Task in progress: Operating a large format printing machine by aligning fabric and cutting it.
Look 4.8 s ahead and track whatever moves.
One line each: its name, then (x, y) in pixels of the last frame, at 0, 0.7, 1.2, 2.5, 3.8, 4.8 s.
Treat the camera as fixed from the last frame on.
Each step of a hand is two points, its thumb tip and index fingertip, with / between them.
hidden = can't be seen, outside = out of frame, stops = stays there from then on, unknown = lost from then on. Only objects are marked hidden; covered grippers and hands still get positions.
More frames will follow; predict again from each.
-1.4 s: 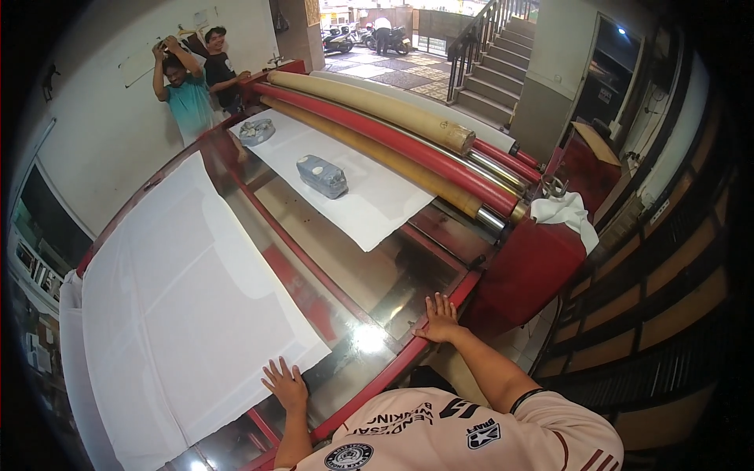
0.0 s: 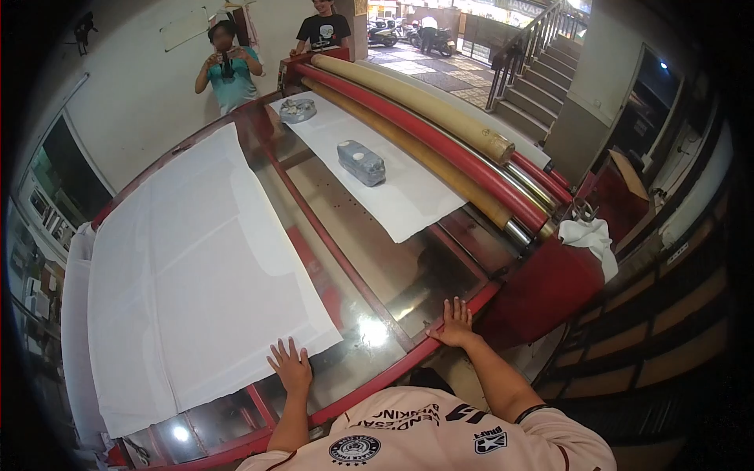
gray tape-wrapped block weight: (360, 162) (360, 162) (360, 162) (404, 184) (581, 236) (587, 238)
left hand: (303, 351)/(289, 340) (313, 350)/(290, 334) (407, 225)/(397, 208) (409, 238)/(401, 221) (331, 378)/(324, 356) (296, 379)/(279, 368)
right hand: (428, 333)/(449, 299) (433, 331)/(450, 302) (409, 204)/(416, 189) (415, 200)/(407, 156) (589, 254)/(584, 208) (410, 328)/(428, 293)

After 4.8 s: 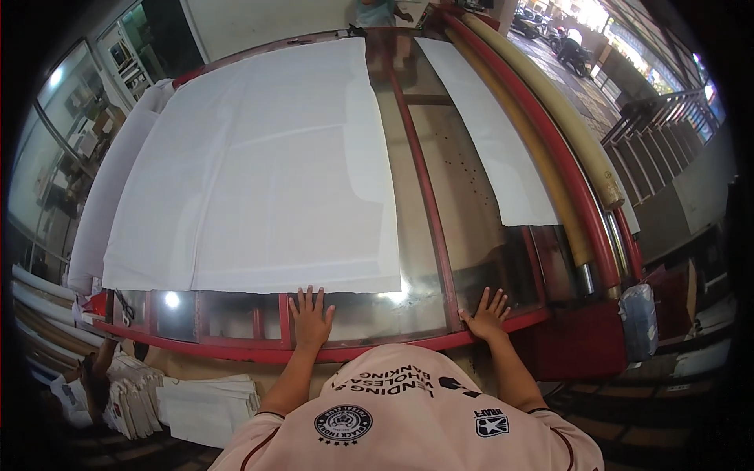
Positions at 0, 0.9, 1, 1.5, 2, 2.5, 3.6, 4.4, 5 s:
large white fabric sheet: (259, 171) (259, 171) (259, 171) (259, 171) (259, 171) (259, 171) (262, 165) (272, 160) (271, 157)

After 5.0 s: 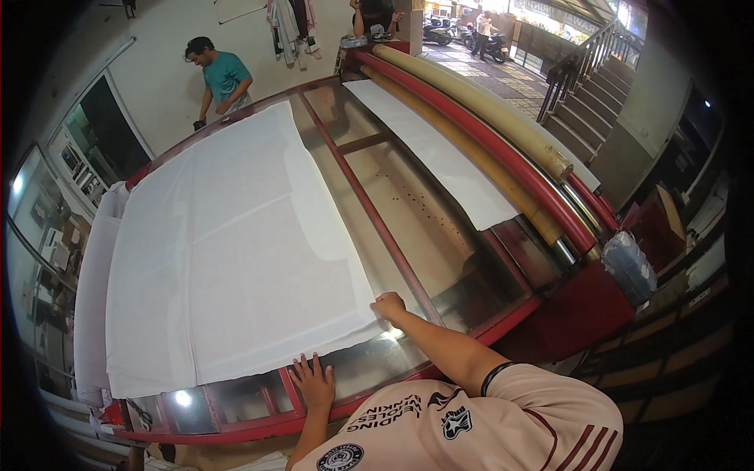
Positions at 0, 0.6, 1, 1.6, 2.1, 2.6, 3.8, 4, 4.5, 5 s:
large white fabric sheet: (232, 245) (230, 244) (229, 245) (212, 253) (206, 259) (204, 258) (294, 190) (295, 185) (298, 205) (286, 221)
right hand: (370, 307)/(374, 306) (371, 307)/(376, 305) (370, 307)/(376, 305) (374, 307)/(379, 306) (375, 305)/(380, 304) (376, 291)/(378, 290) (476, 233)/(481, 232) (474, 254)/(491, 241) (459, 302)/(477, 282) unknown

